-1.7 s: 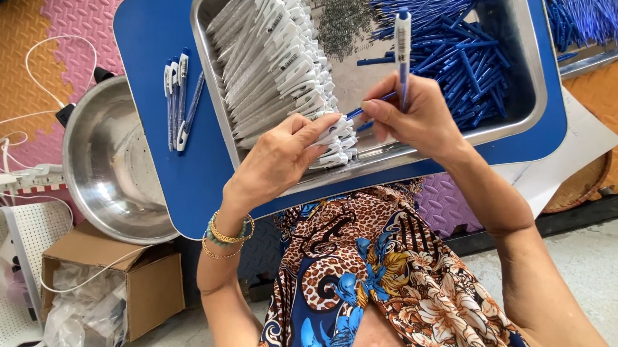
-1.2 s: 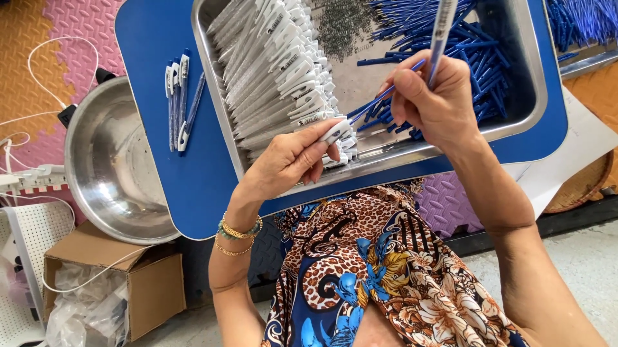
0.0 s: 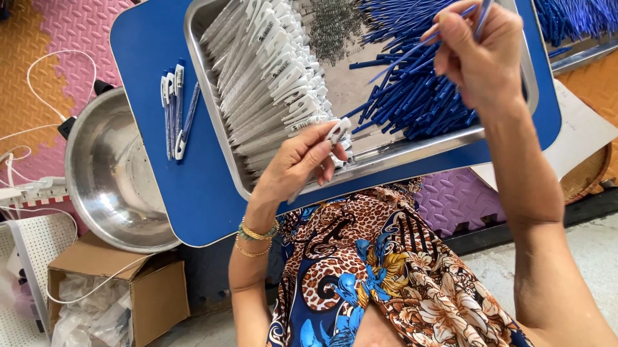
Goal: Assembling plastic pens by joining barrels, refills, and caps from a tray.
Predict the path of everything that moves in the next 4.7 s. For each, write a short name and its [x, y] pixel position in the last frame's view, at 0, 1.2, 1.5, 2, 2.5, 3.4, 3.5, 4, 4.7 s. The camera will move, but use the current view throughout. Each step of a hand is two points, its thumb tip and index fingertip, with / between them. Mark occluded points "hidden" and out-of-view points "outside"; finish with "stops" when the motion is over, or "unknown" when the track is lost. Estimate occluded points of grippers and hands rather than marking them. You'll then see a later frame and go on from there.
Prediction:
assembled blue pen with white clip: [482, 17] [496, 35] [491, 26] [475, 11] [381, 76] [383, 75] [384, 74] [382, 65] [404, 39]
clear pen barrel with white clip: [317, 159] [335, 178] [336, 178] [331, 150] [307, 119] [321, 117] [321, 120] [242, 116] [314, 158]
left hand: [330, 148]/[345, 124] [341, 166]/[355, 139] [343, 162]/[353, 126] [343, 144]/[351, 122] [334, 102]/[338, 111] [318, 117]/[342, 92] [310, 122]/[341, 98] [270, 115]/[265, 96] [333, 157]/[340, 134]
right hand: [443, 24]/[439, 23] outside/[470, 5] outside/[479, 1] [451, 2]/[433, 6] [370, 86]/[357, 96] [370, 96]/[356, 92] [370, 95]/[358, 92] [365, 90]/[361, 94] [385, 61]/[378, 58]

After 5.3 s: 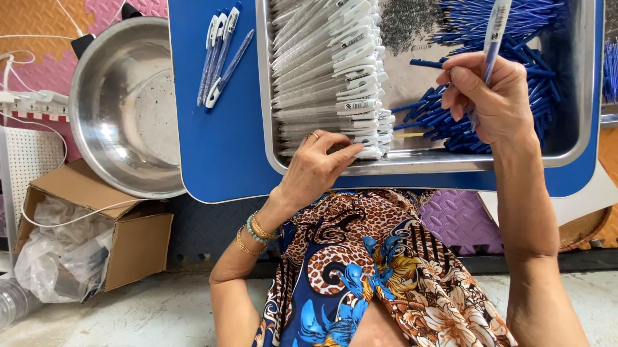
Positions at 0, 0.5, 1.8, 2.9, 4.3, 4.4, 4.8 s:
assembled blue pen with white clip: [491, 56] [521, 50] [438, 16] [447, 15] [460, 24] [461, 26] [462, 44]
clear pen with white clip and blue refill: [230, 69] [230, 69] [230, 69] [230, 69] [230, 70] [229, 73] [241, 97]
left hand: [352, 158]/[362, 145] [349, 148]/[355, 137] outside [236, 92]/[229, 75] [224, 82]/[221, 74] [224, 85]/[220, 76] [246, 101]/[237, 94]
right hand: [456, 73]/[452, 63] [483, 59]/[478, 62] [423, 37]/[425, 28] [430, 33]/[435, 21] [439, 50]/[443, 41] [439, 51]/[444, 43] [434, 69]/[424, 69]

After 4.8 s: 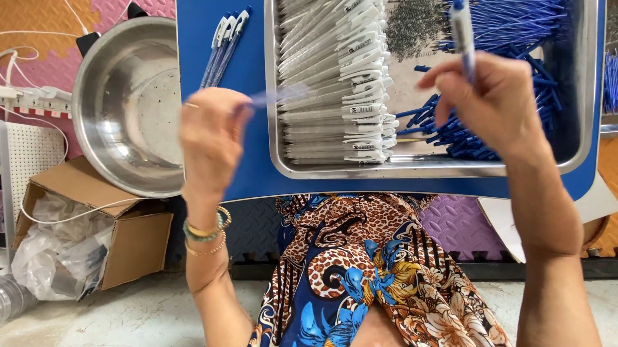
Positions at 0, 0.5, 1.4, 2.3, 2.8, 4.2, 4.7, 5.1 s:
assembled blue pen with white clip: [467, 58] [405, 142] [407, 142] [495, 124] [492, 135] [482, 150] [481, 149] [454, 173]
clear pen with white clip and blue refill: [253, 101] [367, 160] [353, 121] [376, 139] stops
blue plastic pen plunger: hidden hidden [329, 62] [370, 86] [373, 87] [374, 88] [372, 87] [374, 79]
left hand: [255, 105]/[246, 98] [341, 146]/[356, 145] [351, 127]/[360, 88] [372, 152]/[381, 110] [373, 145]/[379, 109] [381, 148]/[384, 112] [381, 148]/[382, 115] [378, 143]/[381, 114]
right hand: [439, 80]/[429, 81] [399, 177]/[382, 159] [380, 169]/[380, 153] [410, 144]/[422, 126] [401, 139]/[419, 130] [392, 140]/[411, 136] [391, 136]/[411, 136] [383, 141]/[398, 146]

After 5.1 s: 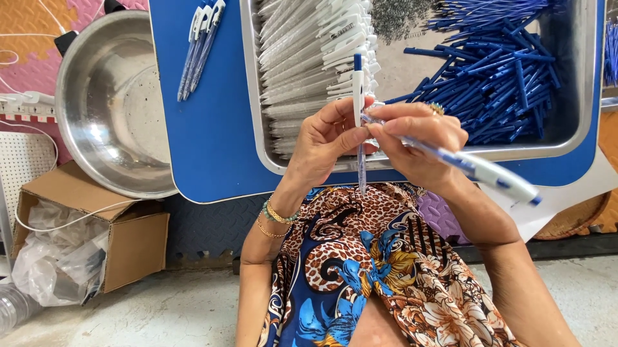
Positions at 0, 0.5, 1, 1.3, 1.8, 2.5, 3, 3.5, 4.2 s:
assembled blue pen with white clip: [446, 156] [511, 75] [432, 100] [464, 84] [448, 100] [445, 90] [462, 91] [459, 103] [580, 23]
clear pen with white clip and blue refill: [360, 125] [358, 126] [348, 136] [345, 138] [356, 137] [355, 137] [359, 140] [359, 137] [338, 142]
blue plastic pen plunger: [358, 62] [393, 80] [398, 100] [402, 112] [408, 116] [398, 119] [404, 120] [399, 123] hidden
left hand: [367, 129]/[369, 98] [364, 139]/[375, 106] [367, 143]/[371, 119] [364, 144]/[369, 119] [372, 148]/[384, 114] [368, 146]/[383, 115] [368, 150]/[386, 120] [367, 149]/[384, 120] [347, 137]/[363, 100]
right hand: [371, 127]/[387, 132] [445, 76]/[442, 71] [390, 120]/[389, 113] [423, 94]/[424, 99] [400, 119]/[401, 113] [413, 115]/[425, 97] [428, 107]/[434, 103] [417, 117]/[432, 104] [547, 16]/[546, 27]

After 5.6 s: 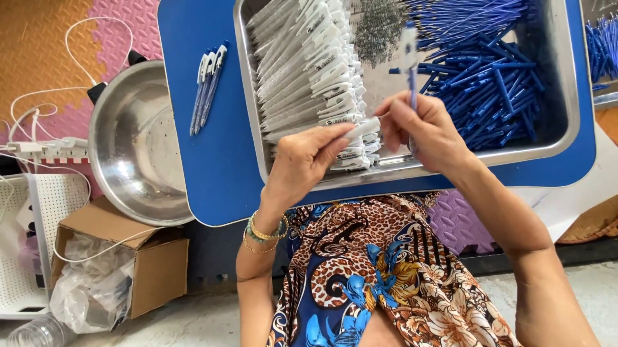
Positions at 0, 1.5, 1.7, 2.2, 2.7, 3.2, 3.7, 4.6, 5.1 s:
assembled blue pen with white clip: [412, 85] [419, 84] [417, 86] [430, 105] [425, 113] [427, 115] [424, 119] [421, 122] [415, 120]
clear pen with white clip and blue refill: [343, 137] [355, 137] [354, 153] [367, 160] [368, 164] [370, 167] [369, 168] [365, 172] [356, 178]
left hand: [347, 142]/[356, 127] [356, 139]/[368, 121] [356, 151]/[367, 123] [369, 163]/[378, 137] [369, 172]/[376, 144] [372, 176]/[377, 146] [372, 175]/[379, 148] [369, 178]/[378, 151] [363, 170]/[374, 148]
right hand: [395, 103]/[379, 111] [399, 100]/[382, 105] [397, 103]/[381, 108] [404, 120]/[392, 121] [395, 129]/[383, 129] [396, 128]/[387, 128] [400, 126]/[391, 130] [392, 135]/[383, 134] [387, 137]/[381, 135]

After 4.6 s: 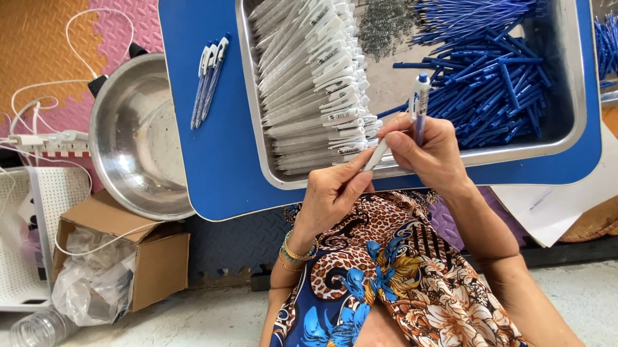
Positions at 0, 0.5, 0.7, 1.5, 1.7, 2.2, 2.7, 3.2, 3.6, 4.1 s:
assembled blue pen with white clip: [420, 120] [414, 119] [411, 120] [410, 119] [420, 108] [418, 108] [421, 107] [414, 112] stops
clear pen with white clip and blue refill: [364, 171] [355, 176] [354, 174] [351, 163] [351, 173] [354, 174] [342, 156] [349, 180] [378, 179] [343, 163]
left hand: [368, 177]/[377, 149] [362, 168]/[373, 147] [361, 169]/[369, 145] [366, 168]/[368, 138] [349, 166]/[365, 140] [351, 154]/[366, 135] [363, 160]/[362, 137] [362, 164]/[367, 130] [381, 184]/[393, 141] [374, 155]/[380, 134]
right hand: [390, 133]/[382, 133] [386, 135]/[380, 134] [385, 134]/[379, 133] [386, 129]/[378, 126] [397, 120]/[383, 119] [394, 118]/[383, 118] [400, 116]/[394, 120] [390, 122]/[383, 129] [405, 106]/[386, 118] [398, 110]/[382, 118]

